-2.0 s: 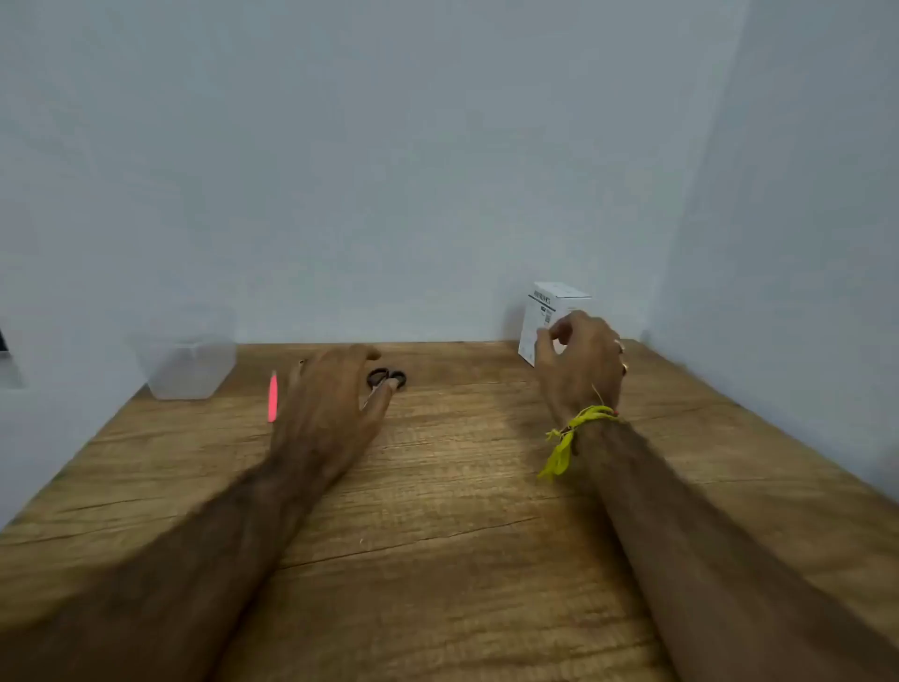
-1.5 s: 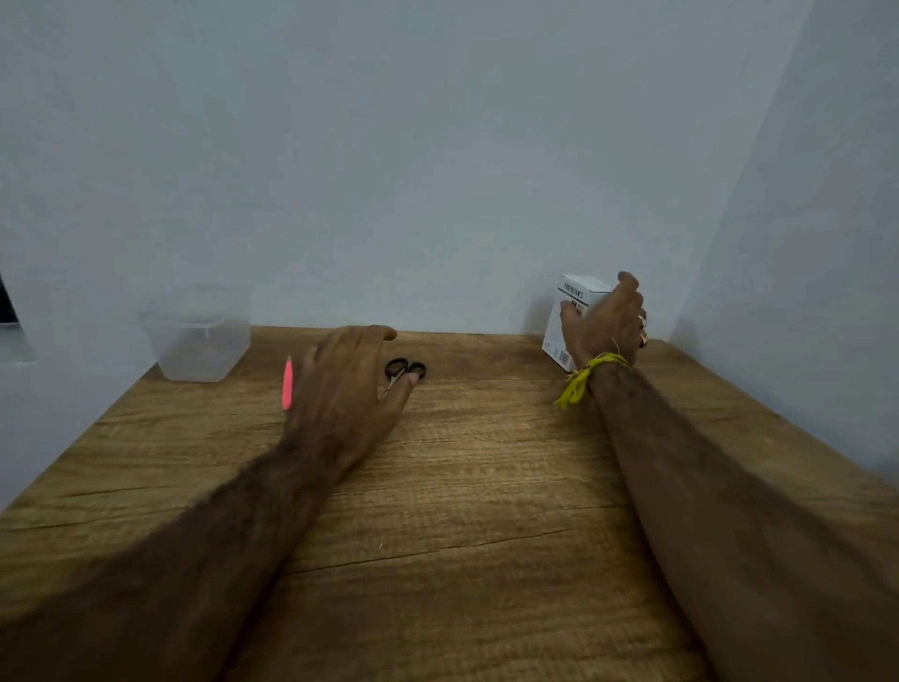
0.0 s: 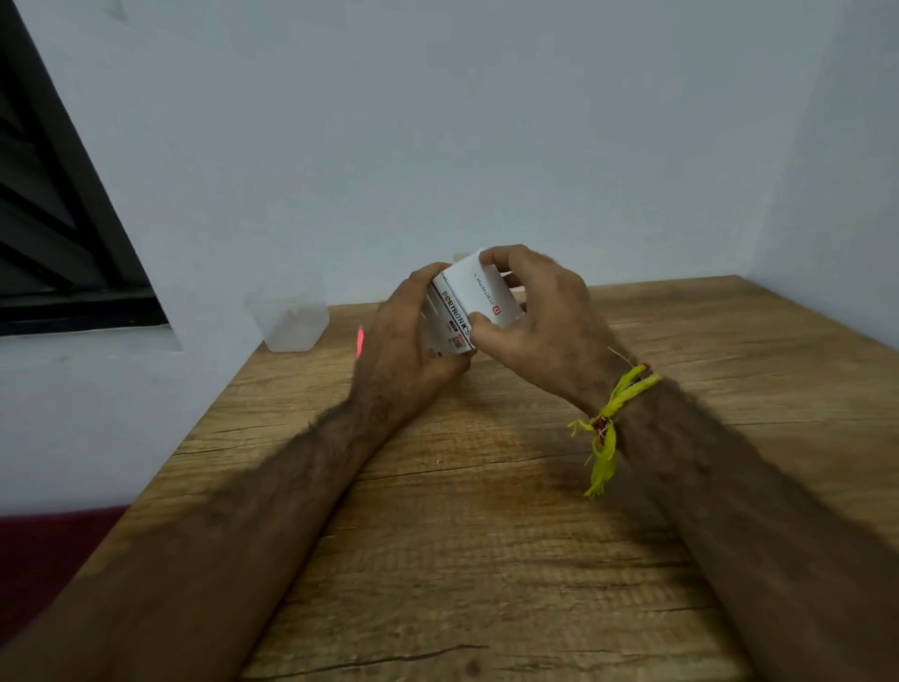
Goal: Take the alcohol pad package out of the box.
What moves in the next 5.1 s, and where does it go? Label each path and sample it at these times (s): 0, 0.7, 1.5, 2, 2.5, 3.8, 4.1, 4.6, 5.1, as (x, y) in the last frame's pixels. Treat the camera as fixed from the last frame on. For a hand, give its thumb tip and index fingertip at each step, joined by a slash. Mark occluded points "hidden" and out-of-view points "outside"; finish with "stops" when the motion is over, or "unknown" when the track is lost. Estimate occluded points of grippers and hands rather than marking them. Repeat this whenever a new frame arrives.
white cardboard box: (466, 307) (475, 303) (458, 284) (455, 312) (473, 312) (468, 298) (462, 291) (502, 331) (519, 314)
green and orange sachet: hidden hidden hidden (450, 321) (478, 327) (500, 280) (513, 243) (605, 216) (587, 224)
left hand: (472, 350)/(447, 270) (470, 346)/(460, 275) (432, 331)/(439, 246) (429, 354)/(456, 263) (442, 347)/(473, 264) (493, 355)/(454, 236) (492, 346)/(453, 240) (504, 335)/(463, 275) (516, 333)/(506, 280)
right hand: (475, 313)/(486, 252) (584, 240)/(571, 216) (492, 286)/(472, 271) (498, 309)/(492, 297) (492, 308)/(476, 310) (517, 264)/(526, 223) (540, 222)/(549, 217) (639, 215)/(650, 217) (600, 232)/(596, 224)

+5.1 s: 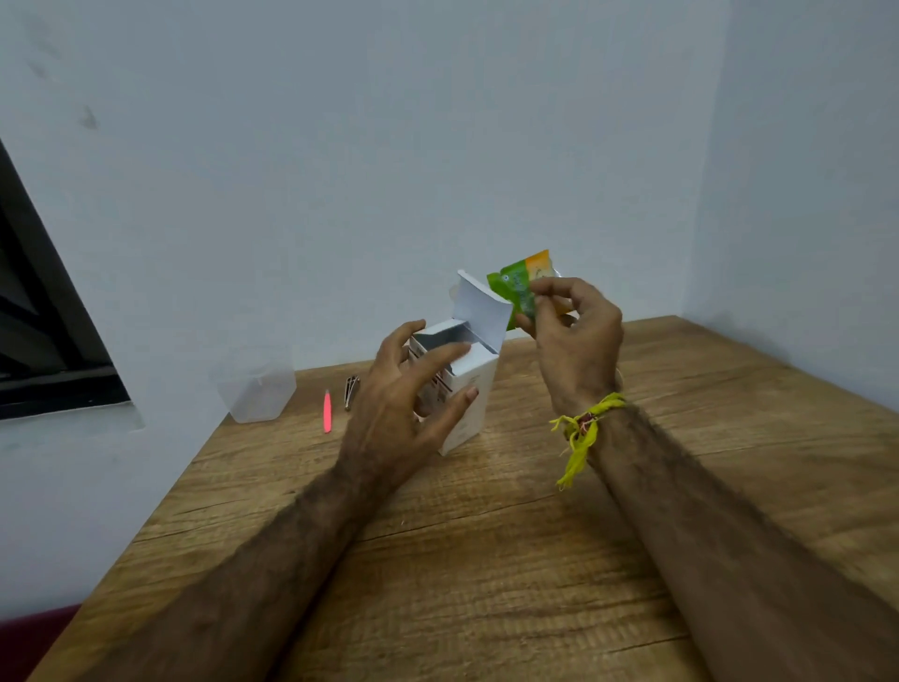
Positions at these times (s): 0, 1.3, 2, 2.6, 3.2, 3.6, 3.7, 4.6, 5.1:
white cardboard box: (455, 382) (424, 360) (419, 349) (523, 343) (570, 327) (553, 334) stops
green and orange sachet: (524, 288) (446, 307) (468, 294) (564, 291) (612, 288) (564, 225) (473, 273) (383, 383) (378, 385)
left hand: (469, 390)/(457, 342) (459, 395)/(400, 306) (451, 378)/(369, 294) (449, 403)/(395, 320) (415, 388)/(373, 335) (414, 380)/(378, 319) (423, 379)/(376, 306) (422, 403)/(379, 360) (410, 403)/(375, 367)
right hand: (536, 295)/(532, 287) (431, 351)/(436, 318) (413, 357)/(453, 312) (502, 317)/(553, 297) (541, 298)/(600, 292) (500, 266)/(540, 245) (471, 295)/(473, 278) (403, 366)/(392, 365) (381, 372)/(383, 368)

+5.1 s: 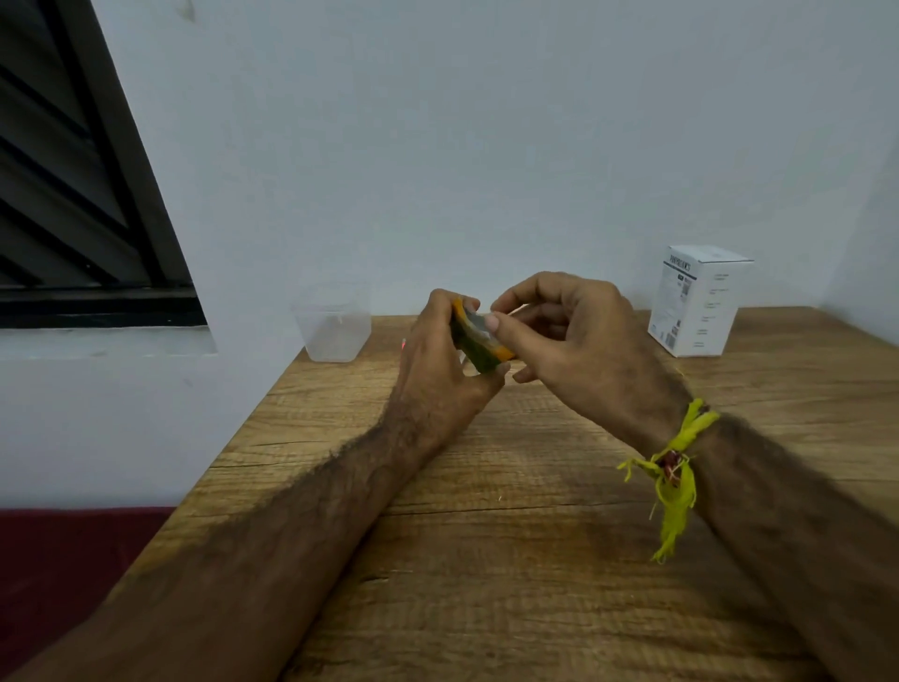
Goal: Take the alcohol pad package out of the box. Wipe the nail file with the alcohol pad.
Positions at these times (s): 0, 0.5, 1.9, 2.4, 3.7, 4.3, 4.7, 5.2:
green and orange sachet: (480, 337) (479, 332) (493, 361) (501, 346) (436, 338) (356, 389) (340, 404) (340, 404)
small white alcohol pad: hidden hidden hidden (543, 293) (561, 284) (544, 306) (552, 309) (550, 311)
left hand: (509, 363)/(475, 316) (509, 356)/(482, 310) (512, 373)/(500, 333) (476, 347)/(483, 338) (420, 348)/(409, 331) (335, 387)/(310, 355) (378, 350)/(362, 334) (400, 344)/(396, 331)
right hand: (494, 322)/(496, 318) (496, 332)/(495, 316) (494, 354)/(491, 366) (555, 297)/(551, 311) (561, 295)/(566, 304) (541, 315)/(548, 325) (552, 312)/(559, 323) (556, 311)/(561, 320)

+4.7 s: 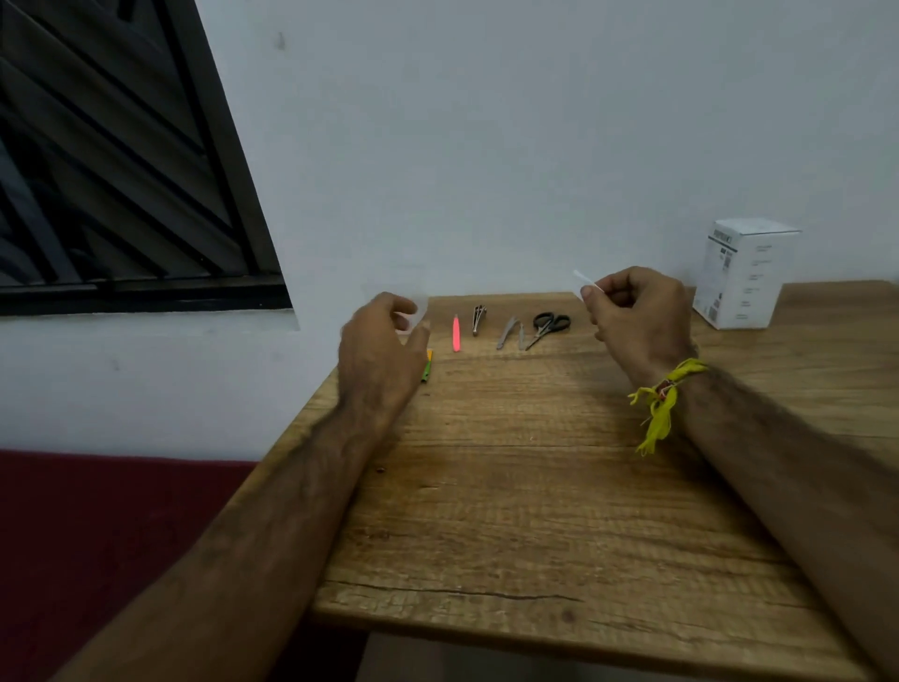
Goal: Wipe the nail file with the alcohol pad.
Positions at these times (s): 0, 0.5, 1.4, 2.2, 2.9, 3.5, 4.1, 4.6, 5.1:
small white alcohol pad: (586, 281) (584, 283) (580, 285) (570, 285) (538, 298) (532, 314) (537, 301) (552, 291) (552, 285)
pink tweezer-like nail file: (457, 333) (461, 317) (470, 286) (542, 336) stops
left hand: (431, 317)/(419, 304) (451, 318)/(448, 306) (471, 305)/(464, 310) (554, 355)/(544, 328) (554, 356)/(546, 327) (559, 364)/(551, 327) (559, 356)/(550, 321) (559, 359)/(552, 325) (559, 361)/(553, 328)
right hand: (586, 284)/(593, 294) (589, 283)/(595, 291) (575, 293)/(579, 291) (569, 288)/(570, 286) (554, 305)/(547, 294) (553, 323)/(540, 311) (558, 303)/(553, 296) (566, 293)/(565, 288) (571, 288)/(566, 281)

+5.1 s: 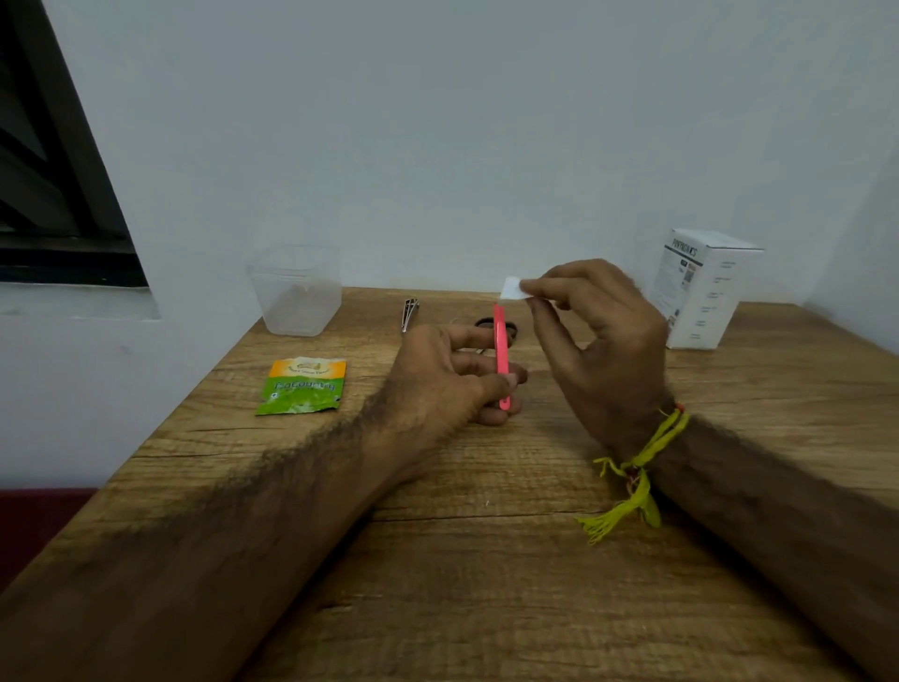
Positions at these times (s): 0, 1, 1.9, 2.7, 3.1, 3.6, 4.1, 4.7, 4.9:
small white alcohol pad: (514, 288) (494, 324) (496, 318) (486, 333) (489, 341) (467, 356) (467, 368) stops
pink tweezer-like nail file: (501, 356) (502, 359) (504, 359) (497, 356) (500, 353) (476, 355) (469, 349) (460, 337) (457, 337)
left hand: (515, 386)/(506, 342) (514, 390)/(507, 353) (518, 389)/(502, 337) (514, 388)/(503, 338) (502, 365)/(504, 344) (469, 312)/(475, 342) (462, 311)/(468, 337) (449, 305)/(457, 330) (445, 310)/(455, 331)
right hand: (538, 295)/(532, 285) (518, 331)/(508, 321) (524, 325)/(514, 316) (521, 346)/(505, 334) (515, 348)/(497, 341) (498, 363)/(483, 355) (498, 369)/(486, 367) (496, 381)/(483, 376) (492, 383)/(481, 377)

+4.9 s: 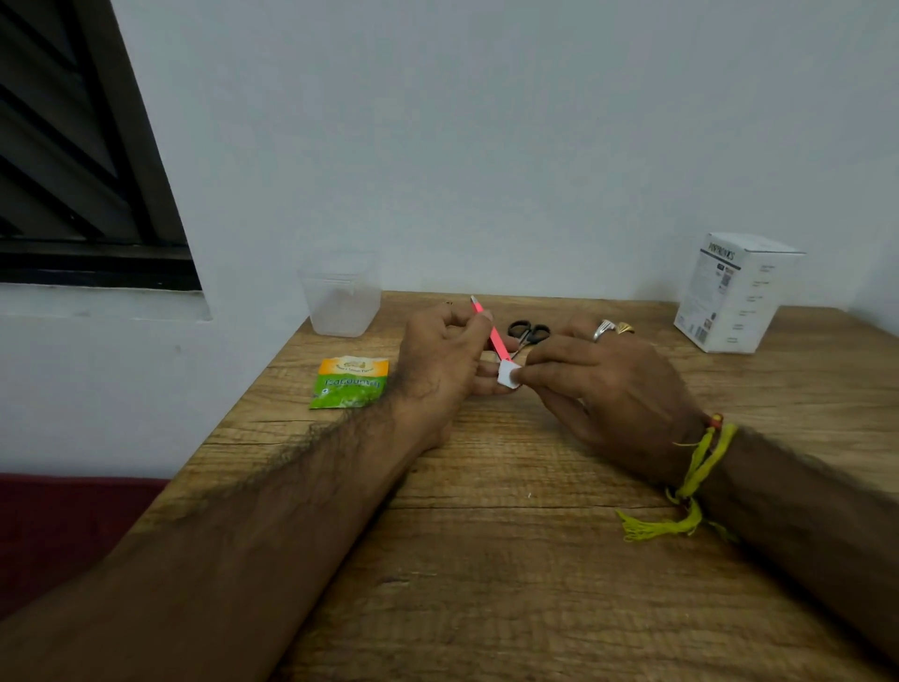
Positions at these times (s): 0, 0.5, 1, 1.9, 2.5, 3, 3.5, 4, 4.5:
small white alcohol pad: (508, 374) (530, 335) (553, 323) (532, 312) (539, 311) (545, 306) (540, 318) (527, 327) (529, 337)
pink tweezer-like nail file: (496, 339) (486, 335) (527, 331) (535, 365) stops
left hand: (484, 313)/(495, 333) (483, 315)/(488, 320) (525, 336)/(543, 340) (532, 332)/(550, 340) (539, 337)/(550, 344) (548, 339)/(557, 343) (539, 335)/(553, 343) (537, 346)/(542, 351) (539, 339)/(535, 348)
right hand: (531, 383)/(519, 377) (558, 343)/(547, 335) (564, 326)/(556, 324) (557, 318)/(553, 313) (559, 319)/(556, 313) (574, 311)/(565, 305) (563, 328)/(556, 319) (550, 342)/(543, 333) (555, 346)/(547, 336)

